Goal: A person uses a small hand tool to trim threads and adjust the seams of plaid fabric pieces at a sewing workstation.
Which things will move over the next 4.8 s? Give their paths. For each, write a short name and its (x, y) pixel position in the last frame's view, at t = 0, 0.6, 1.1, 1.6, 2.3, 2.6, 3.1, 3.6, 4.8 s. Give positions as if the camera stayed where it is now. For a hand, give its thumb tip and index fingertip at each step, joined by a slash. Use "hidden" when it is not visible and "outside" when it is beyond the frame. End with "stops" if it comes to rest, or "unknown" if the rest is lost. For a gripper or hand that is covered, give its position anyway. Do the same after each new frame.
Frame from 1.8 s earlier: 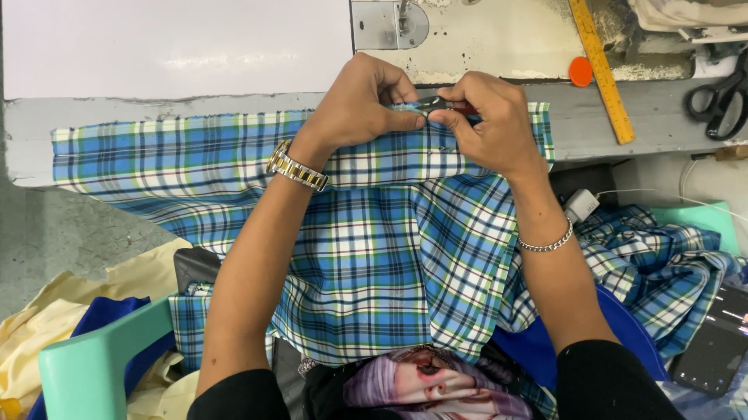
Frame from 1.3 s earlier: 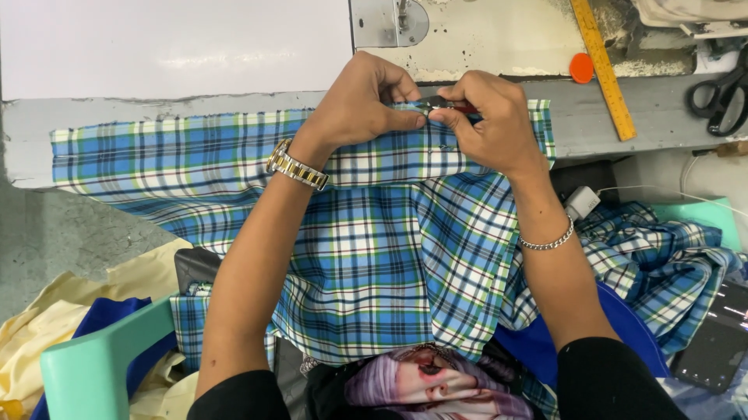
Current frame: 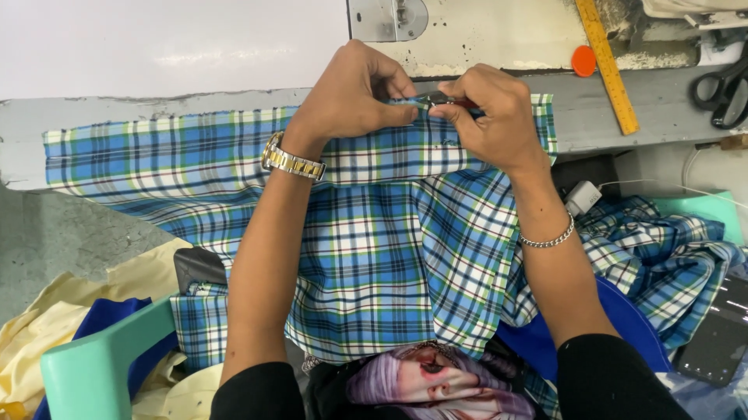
left hand: (420, 109)/(414, 109) (419, 112)/(409, 113) (421, 114)/(413, 110) (418, 117)/(409, 115) (419, 120)/(411, 117) (421, 120)/(411, 116) (420, 120)/(409, 115) (415, 118)/(405, 115) (414, 124)/(403, 116)
right hand: (427, 106)/(455, 106) (422, 113)/(449, 105) (420, 119)/(446, 102) (424, 120)/(448, 103) (423, 120)/(446, 106) (424, 116)/(450, 109) (421, 121)/(446, 108) (419, 118)/(441, 103) (415, 116)/(438, 109)

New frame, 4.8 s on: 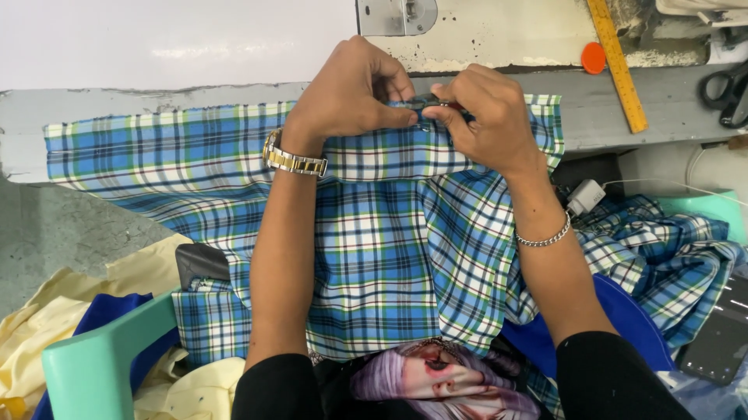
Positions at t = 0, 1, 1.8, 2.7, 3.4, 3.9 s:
red-handled thread snips: (441, 103) (436, 104) (435, 106) (485, 100) (459, 100) (470, 95)
blue plaid garment: (363, 217) (363, 217) (363, 219) (389, 214) (383, 216) (379, 218)
left hand: (420, 119)/(409, 110) (416, 117)/(403, 114) (417, 120)/(405, 115) (445, 115)/(436, 111) (436, 114)/(432, 117) (438, 112)/(435, 115)
right hand: (422, 111)/(444, 104) (415, 116)/(441, 103) (417, 112)/(439, 109) (467, 105)/(490, 105) (432, 113)/(450, 94) (457, 108)/(471, 86)

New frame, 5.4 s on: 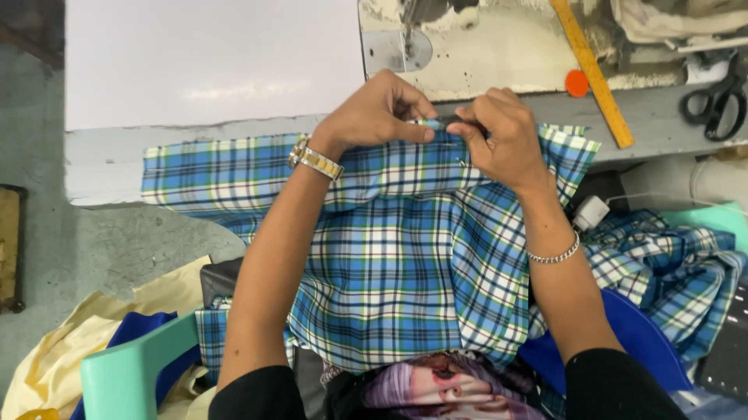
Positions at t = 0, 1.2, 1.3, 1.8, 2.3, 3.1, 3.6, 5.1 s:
red-handled thread snips: (458, 121) (453, 125) (452, 124) (449, 120) (443, 116) (441, 119) stops
blue plaid garment: (388, 236) (387, 228) (387, 226) (382, 219) stops
left hand: (439, 135)/(436, 132) (435, 137)/(429, 137) (434, 138)/(427, 137) (430, 133)/(420, 131) (426, 134)/(419, 129) (421, 136)/(420, 132) (421, 135)/(419, 131) (417, 136)/(409, 133)
right hand: (449, 126)/(470, 127) (437, 134)/(459, 125) (436, 133)/(459, 124) (435, 125)/(456, 122) (429, 127)/(451, 118) (428, 132)/(447, 118) (431, 128)/(450, 121) (427, 136)/(446, 122)

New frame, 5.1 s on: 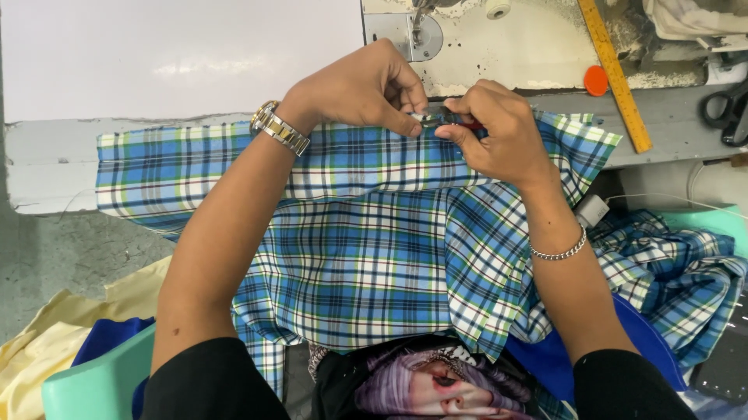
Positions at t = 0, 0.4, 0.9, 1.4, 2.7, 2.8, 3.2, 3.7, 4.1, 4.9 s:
right hand: (435, 133)/(456, 117) (438, 126)/(463, 121) (436, 129)/(462, 120) (436, 129)/(461, 121) (436, 134)/(460, 125) (436, 133)/(460, 124) (437, 132)/(463, 125) (428, 125)/(440, 107) (430, 125)/(447, 118) (430, 126)/(451, 121)

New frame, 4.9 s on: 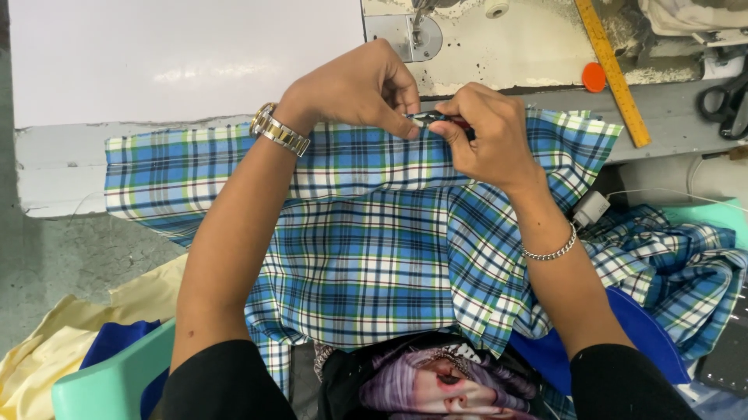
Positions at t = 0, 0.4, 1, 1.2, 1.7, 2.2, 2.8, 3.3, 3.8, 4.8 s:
left hand: (422, 135)/(405, 130) (421, 135)/(396, 132) (420, 137)/(399, 133) (415, 140)/(398, 133) (418, 140)/(396, 135) (419, 140)/(392, 136) (417, 143)/(402, 138) (417, 143)/(403, 136) (413, 149)/(414, 132) (406, 149)/(399, 99)
right hand: (431, 125)/(451, 120) (427, 131)/(447, 119) (426, 131)/(447, 122) (428, 129)/(449, 124) (426, 131)/(447, 124) (422, 130)/(444, 122) (418, 134)/(441, 124) stops

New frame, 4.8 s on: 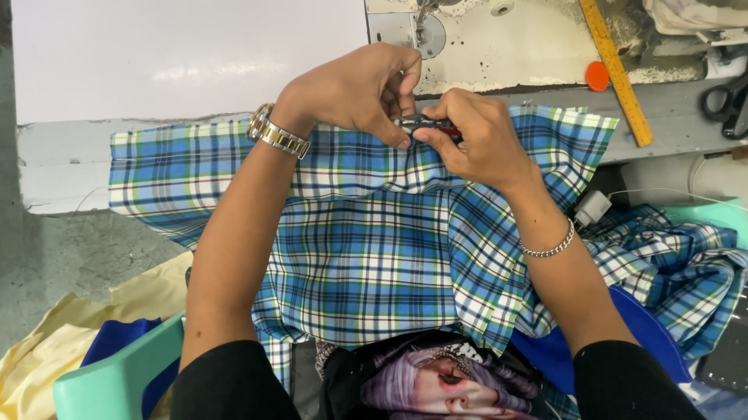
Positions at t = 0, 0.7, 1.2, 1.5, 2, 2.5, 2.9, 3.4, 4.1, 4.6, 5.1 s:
red-handled thread snips: (432, 124) (437, 123) (507, 103) (501, 92) (541, 76) (510, 104) (504, 103) (495, 106) stops
blue plaid garment: (385, 222) (385, 225) (416, 212) (422, 213) (417, 211) stops
left hand: (408, 146)/(402, 95) (411, 138)/(393, 133) (469, 110)/(452, 114) (466, 115)/(460, 114) (475, 108)/(461, 116) (474, 85)/(452, 107) (474, 83)/(435, 106) (461, 117)/(462, 76) (467, 115)/(461, 88) (469, 116)/(460, 114) (469, 119)/(456, 118)
right hand: (416, 135)/(440, 124) (422, 128)/(443, 122) (494, 113)/(512, 102) (487, 100)/(492, 86) (517, 76)/(526, 61) (495, 112)/(503, 96) (486, 108)/(498, 102) (479, 111)/(492, 105) stops

